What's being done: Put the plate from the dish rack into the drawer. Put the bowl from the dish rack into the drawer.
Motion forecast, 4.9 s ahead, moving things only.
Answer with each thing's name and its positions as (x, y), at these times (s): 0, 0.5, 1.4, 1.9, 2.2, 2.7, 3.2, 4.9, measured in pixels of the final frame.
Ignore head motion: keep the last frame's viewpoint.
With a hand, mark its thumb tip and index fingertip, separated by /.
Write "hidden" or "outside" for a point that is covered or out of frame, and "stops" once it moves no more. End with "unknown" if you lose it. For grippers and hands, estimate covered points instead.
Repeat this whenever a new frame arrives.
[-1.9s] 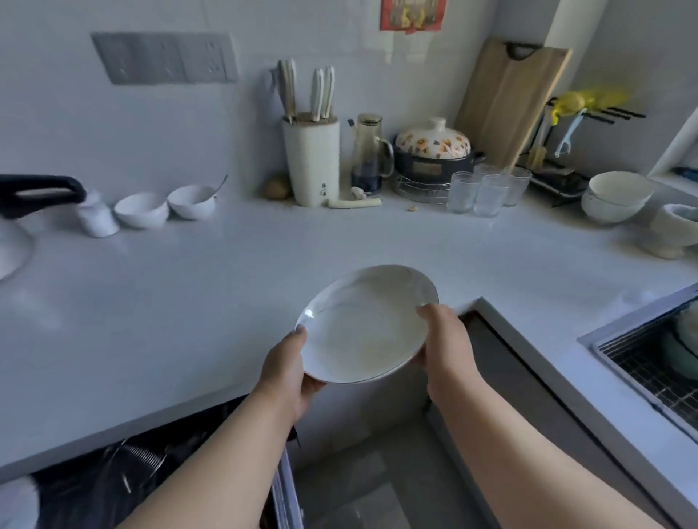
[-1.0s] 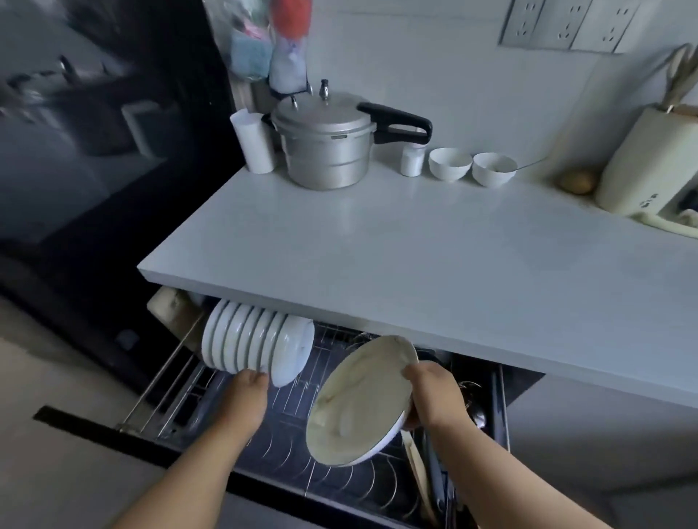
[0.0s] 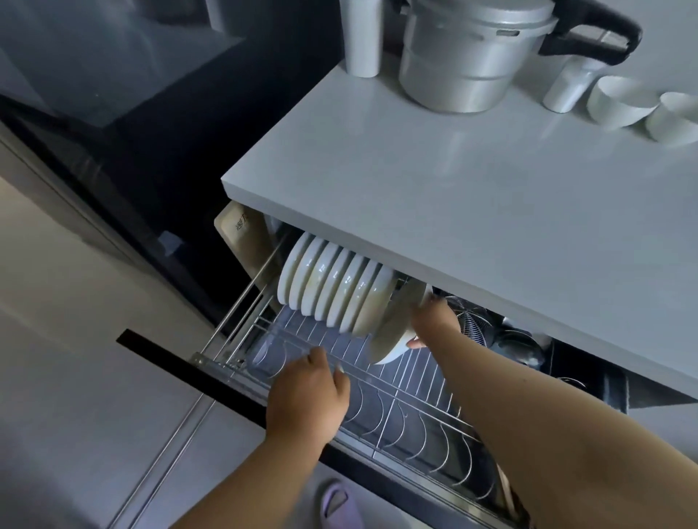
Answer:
white plate: (398, 323) (387, 319) (387, 306) stops
left hand: (339, 359)/(323, 353) (340, 362)/(323, 355) (341, 360)/(322, 346) (387, 345)/(375, 338) (506, 335)/(496, 333) outside outside outside
right hand: (416, 301)/(426, 306) (396, 292)/(393, 303) (387, 306)/(409, 304) (450, 321)/(450, 343) (565, 338)/(558, 358) outside outside unknown

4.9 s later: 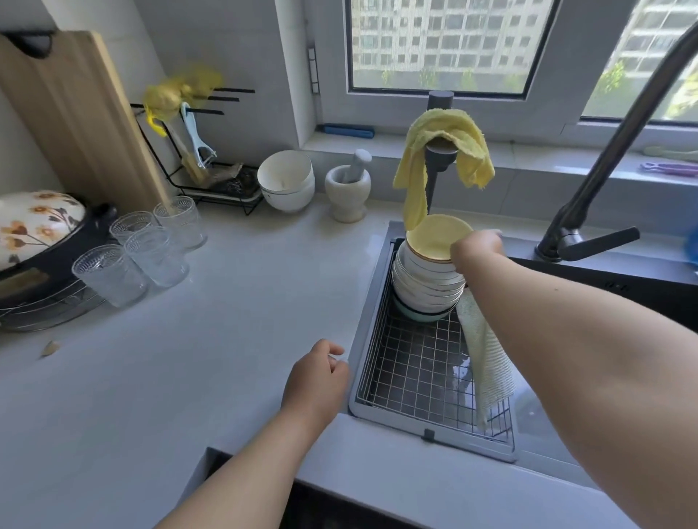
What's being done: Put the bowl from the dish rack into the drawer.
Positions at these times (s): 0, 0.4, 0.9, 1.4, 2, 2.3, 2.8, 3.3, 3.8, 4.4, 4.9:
yellow patterned bowl: (438, 240) (441, 227) (393, 324) outside hidden hidden hidden hidden hidden hidden hidden
left hand: (335, 359)/(343, 350) (326, 363)/(334, 353) (332, 330)/(337, 335) outside unknown
right hand: (461, 240)/(474, 238) (466, 235)/(464, 232) (420, 316)/(422, 291) (212, 509)/(216, 510) unknown

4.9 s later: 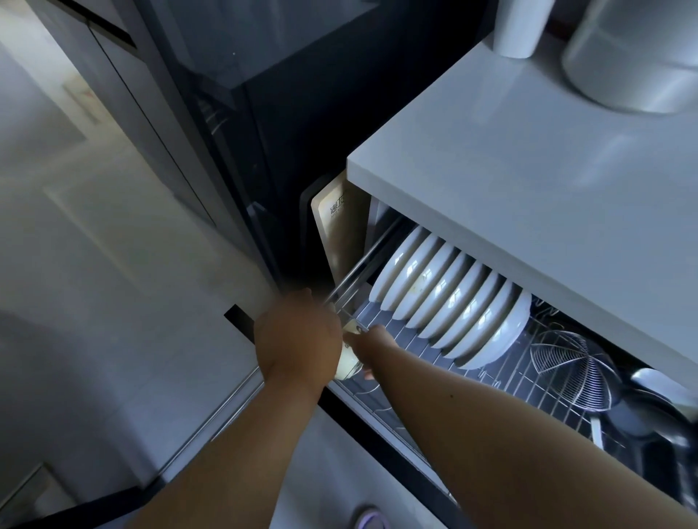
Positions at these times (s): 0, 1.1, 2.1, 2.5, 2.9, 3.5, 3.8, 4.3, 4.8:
left hand: (325, 308)/(304, 294) outside unknown
right hand: (337, 331)/(360, 343) outside unknown

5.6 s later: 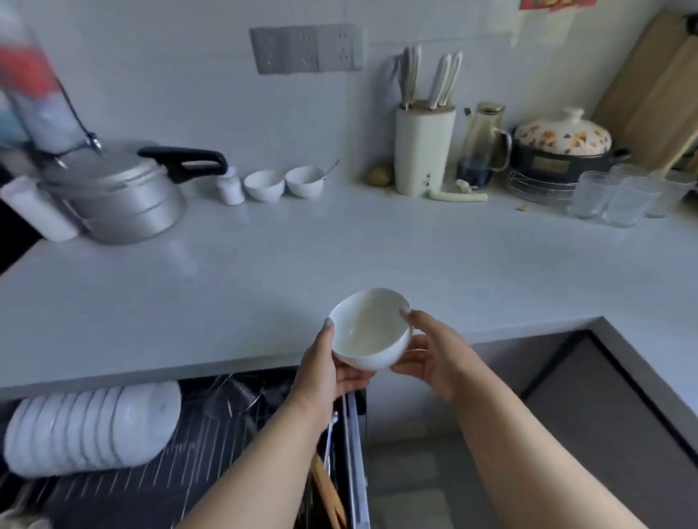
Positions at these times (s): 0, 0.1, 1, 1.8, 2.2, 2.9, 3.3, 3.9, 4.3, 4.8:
small white bowl: (371, 328) (324, 338) (70, 477) outside outside outside outside stops
left hand: (329, 320)/(352, 332) (282, 335)/(306, 346) outside outside outside outside outside (24, 468)/(10, 465) (194, 373)/(184, 358) (440, 350)/(426, 330)
right hand: (398, 312)/(394, 327) (349, 321)/(346, 334) (81, 449)/(103, 458) (20, 523)/(78, 502) outside/(65, 502) outside outside/(7, 524) (62, 429)/(78, 437) (218, 354)/(225, 370) (540, 347)/(536, 364)

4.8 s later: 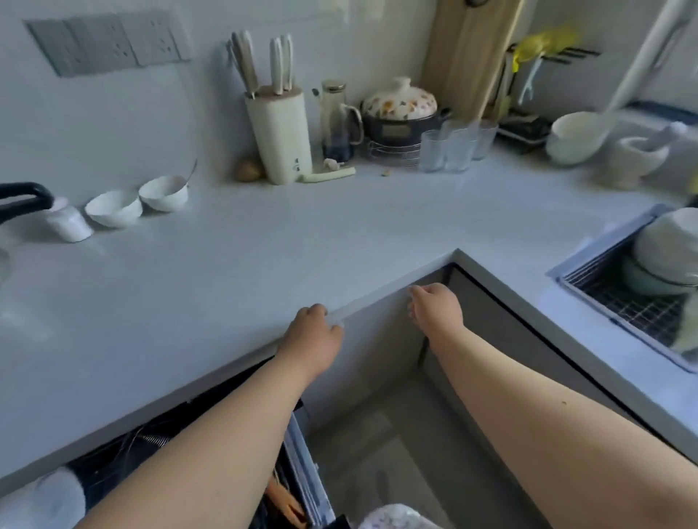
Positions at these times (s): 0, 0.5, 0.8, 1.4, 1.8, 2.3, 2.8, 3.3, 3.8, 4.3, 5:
small white bowl: hidden outside outside outside outside outside (557, 244) (390, 286) (162, 423) outside outside
left hand: (337, 321)/(323, 308) (525, 280)/(510, 269) (574, 281)/(528, 255) (578, 275)/(531, 246) (575, 275)/(530, 246) (580, 272)/(536, 247) (533, 240)/(527, 253) (359, 290)/(369, 295) (86, 461)/(135, 457) outside outside
right hand: (411, 290)/(413, 305) (630, 285)/(633, 292) outside outside outside outside (584, 261)/(575, 251) (414, 273)/(401, 285) (207, 388)/(210, 394) outside outside

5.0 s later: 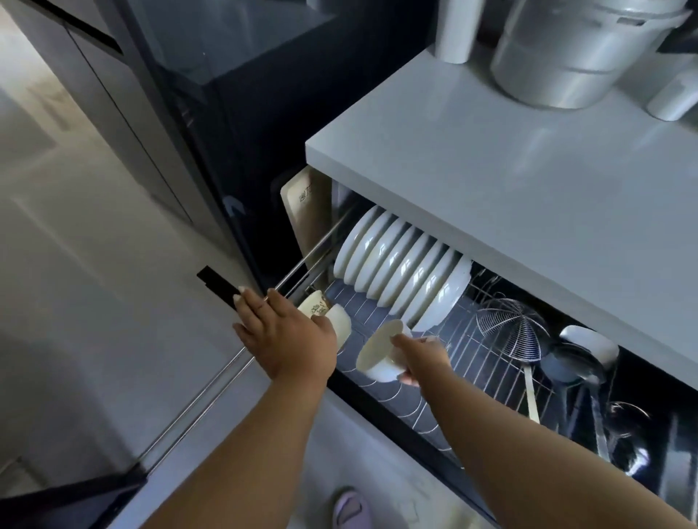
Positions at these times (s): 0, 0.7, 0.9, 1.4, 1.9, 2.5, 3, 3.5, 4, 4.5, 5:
small white bowl: (384, 350) (353, 344) (352, 340) (348, 340) (354, 349) (354, 349) hidden hidden hidden hidden hidden
left hand: (314, 314)/(265, 290) (316, 324)/(273, 296) (317, 325)/(274, 297) (315, 322)/(270, 293) (314, 320)/(267, 294) (428, 330)/(400, 312) outside outside unknown
right hand: (391, 338)/(408, 346) (351, 331)/(371, 337) (344, 332)/(365, 337) (345, 330)/(361, 343) (379, 299)/(382, 312) (514, 324)/(505, 335) outside outside unknown

